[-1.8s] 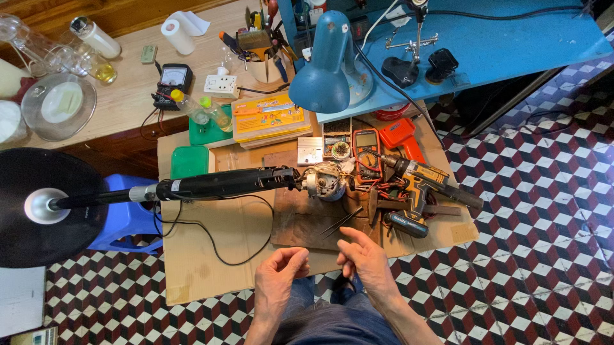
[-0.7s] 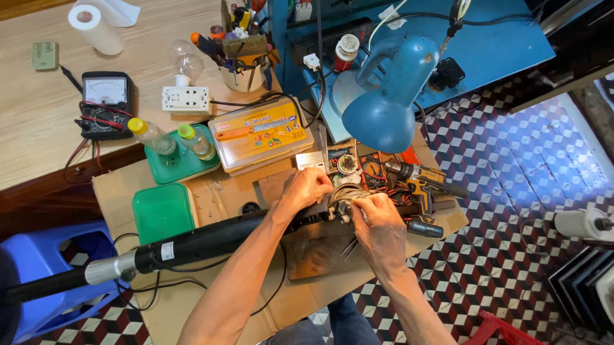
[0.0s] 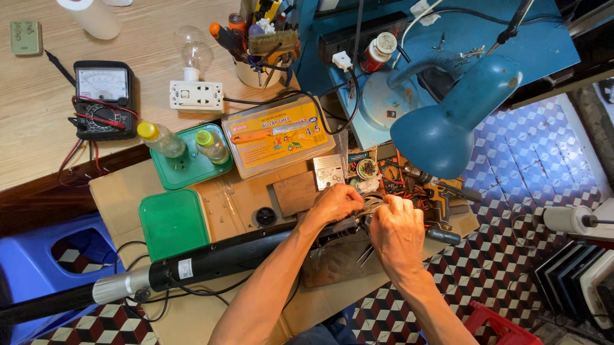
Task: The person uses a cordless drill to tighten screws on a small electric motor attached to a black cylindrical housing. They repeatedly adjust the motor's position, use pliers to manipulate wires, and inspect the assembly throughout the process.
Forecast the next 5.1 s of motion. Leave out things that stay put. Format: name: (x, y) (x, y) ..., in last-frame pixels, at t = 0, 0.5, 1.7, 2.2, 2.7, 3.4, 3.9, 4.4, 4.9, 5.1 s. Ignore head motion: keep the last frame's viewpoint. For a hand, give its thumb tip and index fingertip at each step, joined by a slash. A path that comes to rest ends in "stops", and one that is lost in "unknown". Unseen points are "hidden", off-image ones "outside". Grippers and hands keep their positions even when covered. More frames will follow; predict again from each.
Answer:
yellow and black cordless drill: (438, 196) (438, 196) (438, 196) (438, 196) (438, 196) (438, 196) (438, 196) (438, 196) (422, 190) (433, 198)
silver electric fan motor: (368, 211) (368, 213) (380, 220) (384, 221) (384, 222) (384, 222) (383, 223) (355, 225) (354, 232) (358, 232)
left hand: (361, 206)/(360, 205) (363, 204)/(362, 204) (362, 203)/(359, 202) (359, 201)/(356, 199) (360, 201)/(358, 199) (362, 202)/(360, 200) (353, 204)/(352, 203) (340, 207)/(339, 209) (340, 211)/(337, 211) (341, 213)/(339, 214)
right hand: (375, 217)/(380, 213) (372, 220)/(375, 214) (386, 241)/(392, 231) (356, 253)/(370, 220) (353, 252)/(357, 236) (351, 252)/(358, 242) (356, 266)/(359, 253) (453, 232)/(463, 231) (415, 210)/(427, 207) (424, 214)/(427, 215)

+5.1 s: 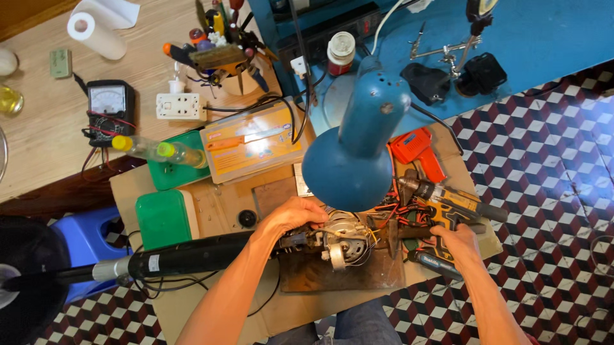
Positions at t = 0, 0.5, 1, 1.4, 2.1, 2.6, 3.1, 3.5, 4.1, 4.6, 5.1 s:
yellow and black cordless drill: (448, 211) outside outside (309, 333) (314, 323) (307, 309) (314, 300) (324, 307) (329, 305) (322, 306) (318, 307)
silver electric fan motor: (344, 240) (351, 230) (356, 230) (358, 229) (362, 228) (357, 224) (349, 218) (353, 217) (359, 222) (365, 224) (374, 227)
left hand: (325, 218)/(325, 219) (332, 210)/(332, 210) (335, 210)/(336, 209) (337, 211)/(338, 210) (336, 209)/(338, 207) (334, 205)/(336, 205) (333, 200)/(335, 198) (335, 201)/(336, 199) (336, 205)/(341, 205) (340, 212)/(346, 202) (343, 214)/(349, 202)
right hand: (433, 229)/(441, 230) outside outside/(345, 333) (308, 338)/(328, 329) (307, 324)/(324, 319) (296, 315)/(314, 304) (296, 308)/(314, 307) (301, 313)/(323, 308) (309, 312)/(320, 316) (320, 328)/(318, 300) (314, 310)/(330, 304)

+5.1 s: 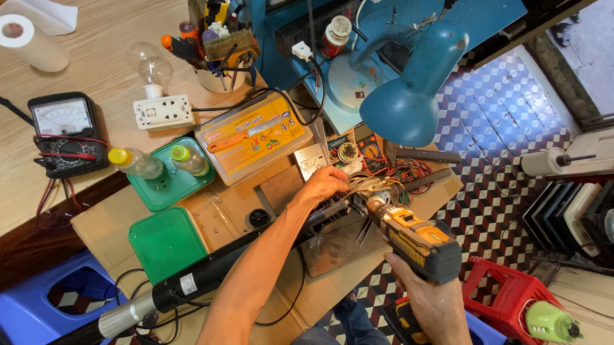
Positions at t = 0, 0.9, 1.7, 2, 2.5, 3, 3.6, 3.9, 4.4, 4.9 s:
right hand: (390, 258)/(395, 250) (391, 253)/(402, 234) (393, 255)/(402, 238) (391, 251)/(404, 235) (390, 247)/(400, 235) (389, 248)/(401, 232) (393, 250)/(402, 240) (392, 249)/(402, 239) (390, 246)/(398, 239) (388, 245)/(397, 235)

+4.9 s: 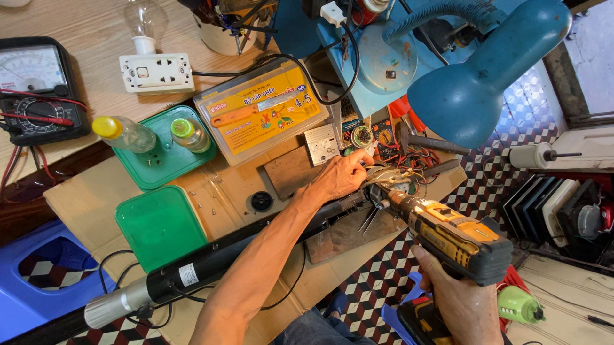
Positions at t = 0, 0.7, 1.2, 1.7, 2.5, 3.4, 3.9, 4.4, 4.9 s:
yellow and black cordless drill: (456, 241) (450, 241) (446, 233) (439, 219) (522, 264) (513, 214) (506, 209) (514, 199) (441, 167)
silver electric fan motor: (390, 183) (388, 182) (384, 180) (372, 184) (357, 192) stops
left hand: (360, 171)/(370, 161) (362, 170)/(366, 161) (368, 180)/(368, 166) (358, 178)/(358, 164) (339, 157)/(337, 141) (407, 223)/(403, 218) (391, 185)/(392, 165) (407, 174)/(407, 168) (380, 241)/(372, 239)
right hand: (417, 252)/(426, 242) (412, 255)/(421, 242) (416, 249)/(421, 240) (416, 241)/(423, 226) (475, 276)/(473, 260) (490, 225)/(483, 216) (483, 224)/(478, 217) (489, 209)/(484, 195) (432, 170)/(422, 162)

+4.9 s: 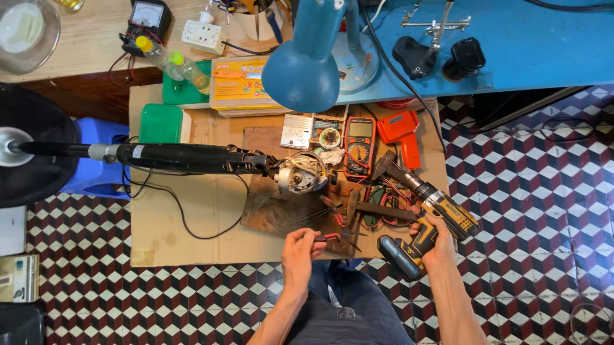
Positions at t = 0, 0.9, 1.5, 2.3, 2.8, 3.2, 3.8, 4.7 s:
yellow and black cordless drill: (439, 216) (407, 182) stops
silver electric fan motor: (303, 174) (303, 174) (293, 164) (288, 183) (282, 204) (282, 205) (286, 207) (284, 210)
black fan stand with cylindrical housing: (171, 156) (171, 156) (157, 151) (156, 156) (158, 169) (160, 169) (161, 171) (151, 171)
left hand: (310, 232)/(309, 231) (220, 169)/(235, 167) (208, 137)/(224, 143) (204, 148)/(217, 155) (210, 167)/(220, 173) (210, 167)/(221, 174) (207, 168)/(220, 173) (207, 195)/(228, 195)
right hand: (428, 215)/(429, 206) (339, 196)/(345, 191) (329, 174)/(323, 179) (314, 179)/(318, 180) (279, 173)/(278, 175) (277, 173)/(283, 181) (292, 195)/(308, 180) (278, 205)/(287, 200)

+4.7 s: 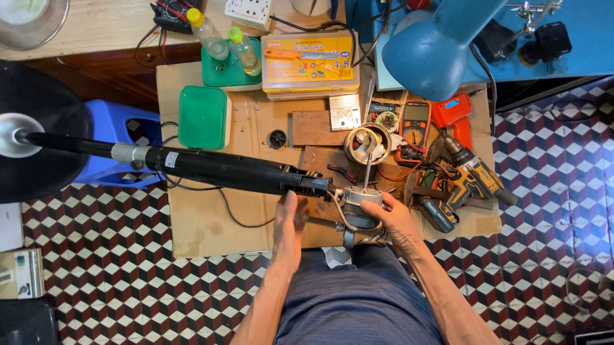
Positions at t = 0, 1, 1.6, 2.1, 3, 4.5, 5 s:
silver electric fan motor: (362, 208) (359, 228) (360, 239) (358, 240) (362, 259) (364, 253) (363, 248)
black fan stand with cylindrical housing: (204, 167) (201, 186) stops
red and black handled pliers: (343, 174) (343, 174) (343, 174) (359, 175) (430, 178) hidden (361, 175)
left hand: (290, 197)/(299, 193) (340, 252)/(347, 236) (338, 261)/(343, 240) (337, 260)/(344, 238) (339, 285)/(346, 256) (354, 272)/(355, 249) (355, 265)/(353, 246)
right hand: (366, 205)/(363, 197) (368, 225)/(363, 217) (381, 187)/(381, 182) (381, 182)/(383, 175) (428, 228)/(419, 206) (377, 204)/(377, 206) (370, 202)/(391, 203)

